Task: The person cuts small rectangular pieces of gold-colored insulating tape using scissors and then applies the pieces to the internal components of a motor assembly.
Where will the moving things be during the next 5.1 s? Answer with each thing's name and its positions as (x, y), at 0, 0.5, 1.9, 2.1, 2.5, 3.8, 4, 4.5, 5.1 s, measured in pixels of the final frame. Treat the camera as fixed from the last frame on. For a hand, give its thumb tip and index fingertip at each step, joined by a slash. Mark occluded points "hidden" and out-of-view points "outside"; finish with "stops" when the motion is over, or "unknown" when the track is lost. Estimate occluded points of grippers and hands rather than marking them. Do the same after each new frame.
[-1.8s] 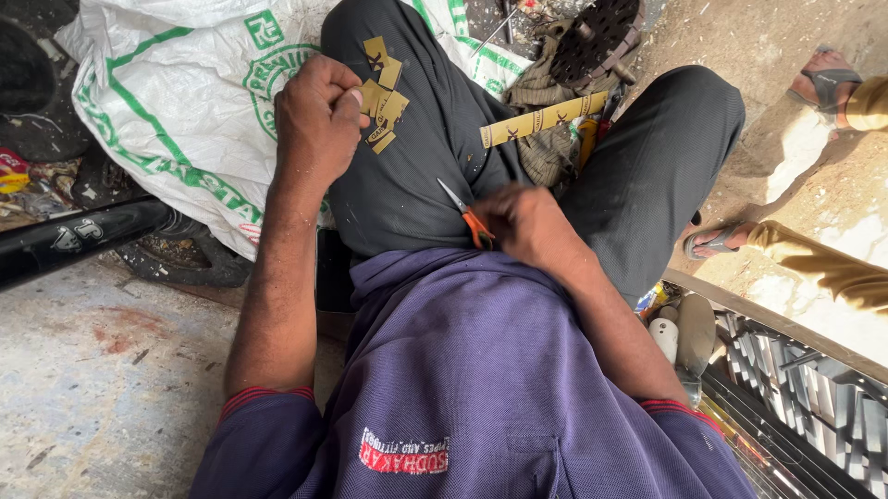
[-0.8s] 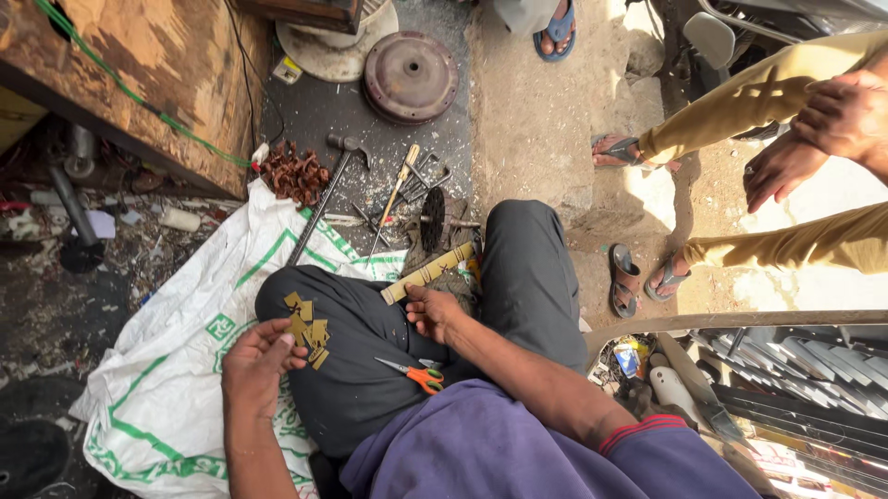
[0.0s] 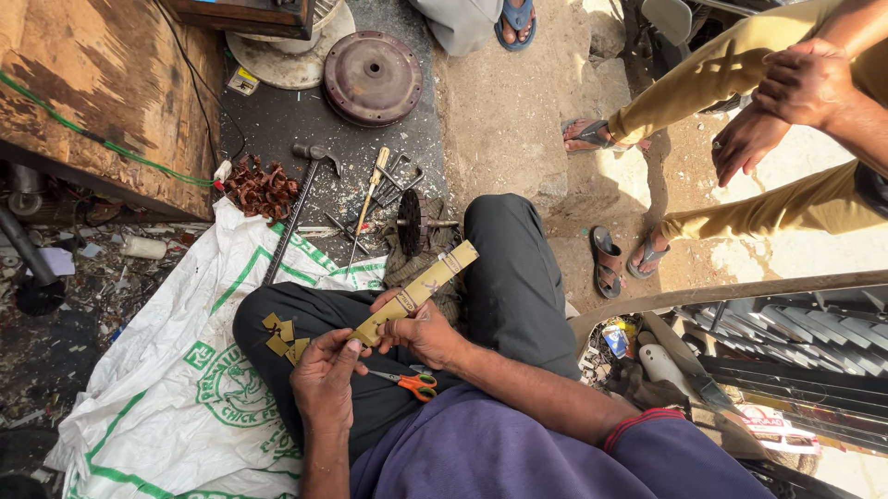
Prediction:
long gold tape strip: (416, 292) (428, 288) (370, 301) (363, 302) (396, 284) (391, 285) (398, 282) (399, 301) (409, 286)
orange-handled scissors: (405, 381) (405, 381) (385, 385) (374, 382) (347, 367) (389, 378) (389, 380) (392, 389) (401, 365)
left hand: (355, 343)/(348, 331) (358, 325)/(352, 315) (334, 322)/(337, 325) (325, 328)/(328, 327) (335, 330)/(336, 326) (333, 333)/(329, 327) (333, 339)/(329, 330) (330, 355)/(327, 344) (347, 331)/(343, 325)
right hand: (383, 327)/(375, 310) (374, 325)/(368, 305) (401, 387)/(380, 374) (396, 389)/(368, 371) (366, 324)/(361, 318) (410, 381)/(382, 373) (413, 384)/(387, 380) (408, 399)/(381, 378) (416, 402)/(385, 356)

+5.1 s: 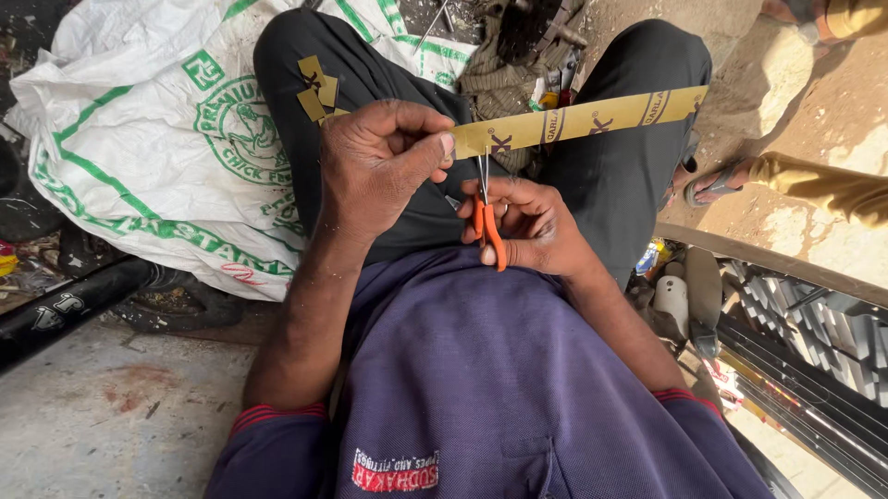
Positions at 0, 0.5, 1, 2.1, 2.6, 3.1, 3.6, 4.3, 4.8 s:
long gold tape strip: (579, 121) (551, 107) (496, 111) (471, 95) (477, 87) (519, 102) (521, 103) (516, 96) (512, 106)
orange-handled scissors: (486, 211) (470, 201) (463, 193) (444, 211) (444, 211) (444, 211) (444, 211) (444, 211) (435, 224)
small gold tape piece: hidden hidden hidden (302, 113) (397, 148) (420, 139) (426, 136) (417, 129) (412, 131)
left hand: (448, 136)/(447, 125) (443, 132)/(443, 124) (433, 141)/(433, 133) (297, 115)/(287, 106) (392, 145)/(388, 135) (414, 135)/(404, 115) (419, 128)/(417, 118) (405, 123)/(404, 116) (398, 122)/(400, 119)
right hand: (486, 261)/(471, 190) (471, 243)/(458, 180) (460, 233)/(443, 175) (460, 105)/(449, 127) (447, 88)/(450, 102) (444, 138)/(445, 111) (448, 136)/(448, 118) (447, 176)/(445, 161) (457, 240)/(427, 207)

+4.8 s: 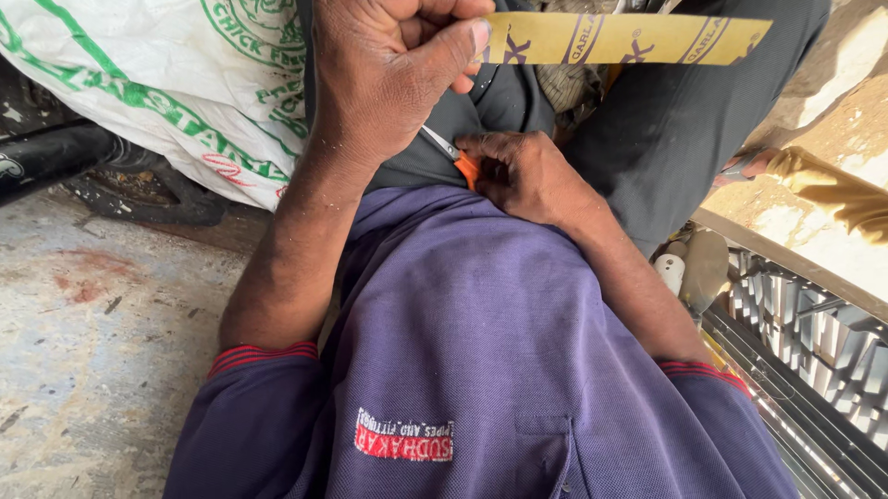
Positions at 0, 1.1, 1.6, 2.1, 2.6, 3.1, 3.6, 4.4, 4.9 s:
long gold tape strip: (624, 39) (630, 14) (544, 12) (544, 12) outside (605, 47) (597, 36) (607, 36) (607, 41)
orange-handled scissors: (462, 162) (505, 123) (493, 122) (464, 151) (502, 124) (502, 124) (502, 124) (494, 121) (534, 170)
small gold tape piece: (493, 39) (505, 32) (470, 59) (404, 37) (332, 13) (481, 61) (495, 52) stops
left hand: (477, 19)/(482, 16) (490, 12)/(492, 6) (457, 44)/(458, 30) outside outside (469, 54)/(460, 22) (487, 41)/(489, 28) (480, 34)/(481, 26) (476, 28)/(475, 23)
right hand: (484, 187)/(459, 140) (490, 188)/(489, 97) (481, 173)/(479, 99) (481, 163)/(474, 145) (534, 3)/(532, 19) (509, 71)/(505, 58) (526, 59)/(525, 44) (496, 136)/(503, 117) (536, 192)/(506, 152)

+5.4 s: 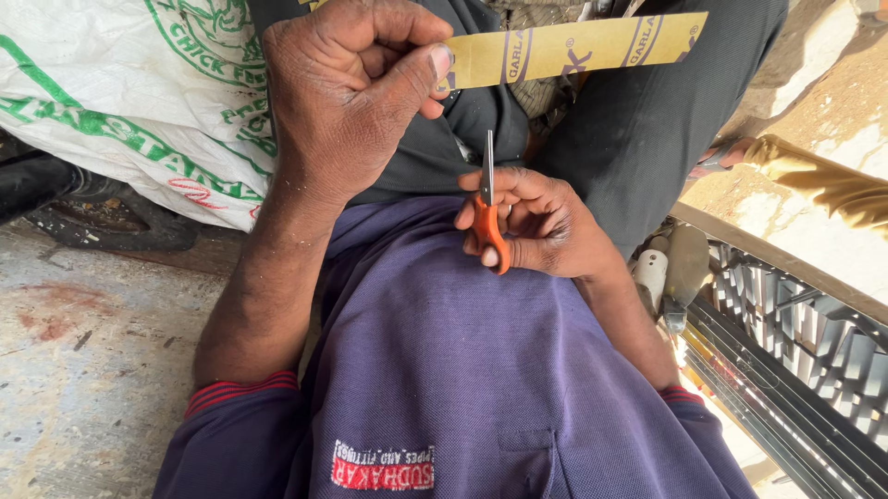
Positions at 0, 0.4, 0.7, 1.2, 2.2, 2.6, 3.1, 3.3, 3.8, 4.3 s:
long gold tape strip: (576, 49) (579, 68) (575, 69) (563, 81) (551, 15) (570, 2) (576, 69) (574, 56) (573, 62) (566, 68)
orange-handled scissors: (487, 208) (481, 163) (477, 157) (484, 149) (486, 130) stops
small gold tape piece: (457, 64) (472, 77) (472, 78) (472, 95) outside (444, 60) (477, 65) (480, 66) (476, 76) (468, 83)
left hand: (442, 39)/(441, 29) (454, 53)/(455, 45) (459, 56)/(460, 51) (459, 74)/(462, 68) outside (435, 54)/(429, 34) (473, 65)/(468, 45) (473, 64)/(472, 49) (469, 68)/(470, 51) (462, 71)/(462, 56)
right hand: (488, 259)/(467, 177) (473, 228)/(460, 136) (464, 220)/(456, 131) (468, 205)/(461, 127) (552, 27)/(530, 53) (531, 19)/(521, 20) (508, 75)/(513, 69) (505, 78)/(502, 69) (497, 90)/(501, 72) (490, 93)/(497, 73)

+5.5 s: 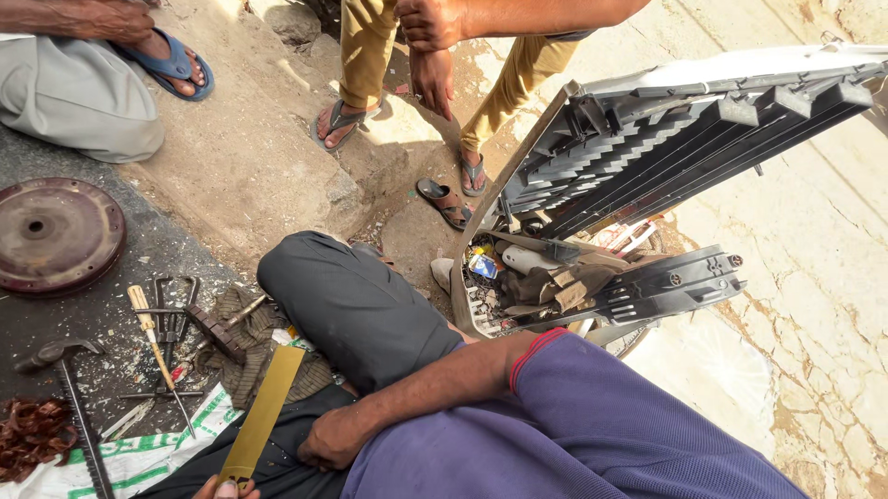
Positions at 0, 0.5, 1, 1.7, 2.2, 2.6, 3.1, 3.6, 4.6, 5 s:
long gold tape strip: (264, 413) hidden hidden (216, 451) (227, 436) (228, 433) (240, 424) (202, 450) (217, 452) (224, 447)
orange-handled scissors: hidden (302, 451) (275, 498) outside outside outside outside outside (263, 487) (263, 487)
right hand: (325, 475)/(318, 467) (301, 472)/(300, 469) outside/(252, 492) outside outside outside outside (299, 485)/(275, 483) (209, 475)/(206, 475) (218, 488)/(205, 468)

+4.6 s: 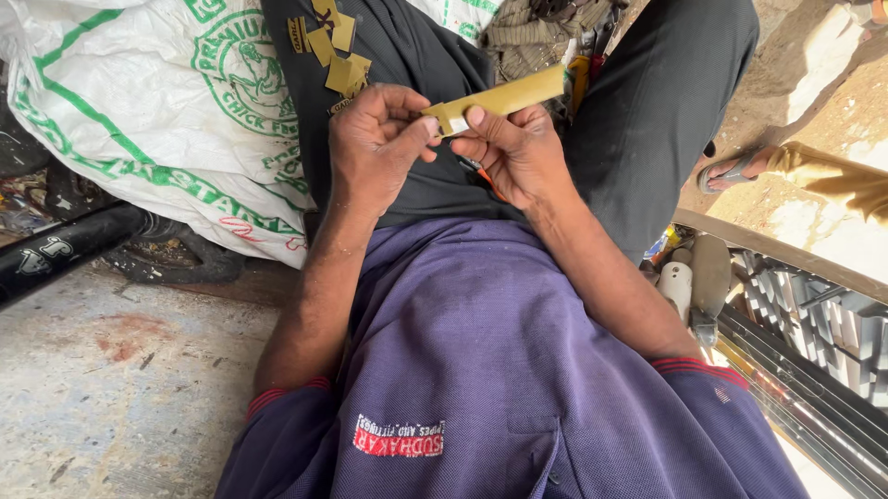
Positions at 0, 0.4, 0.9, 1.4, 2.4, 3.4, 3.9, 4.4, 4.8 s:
long gold tape strip: (499, 100) (511, 107) (520, 108) (524, 112) (515, 102) (511, 117) (491, 107) (511, 137) (508, 127)
orange-handled scissors: (481, 172) (481, 172) (481, 172) (471, 168) (483, 184) (473, 175) (467, 202) (488, 153) (491, 141)
small gold tape piece: (437, 121) (452, 125) (454, 127) (458, 128) (450, 120) (457, 136) (428, 103) (420, 116) (413, 126)
left hand: (428, 117)/(420, 105) (446, 122)/(441, 110) (449, 120)/(446, 107) (445, 119)/(444, 108) (436, 111)/(434, 102) (447, 128)/(446, 120) (422, 100)/(415, 92) (300, 51)/(292, 39) (390, 111)/(384, 99)
right hand: (476, 106)/(470, 99) (472, 125)/(478, 96) (475, 127)/(480, 94) (480, 178)/(484, 161) (489, 231)/(472, 164) (476, 216)/(464, 155) (474, 231)/(459, 169) (478, 192)/(485, 126) (479, 189)/(484, 120)

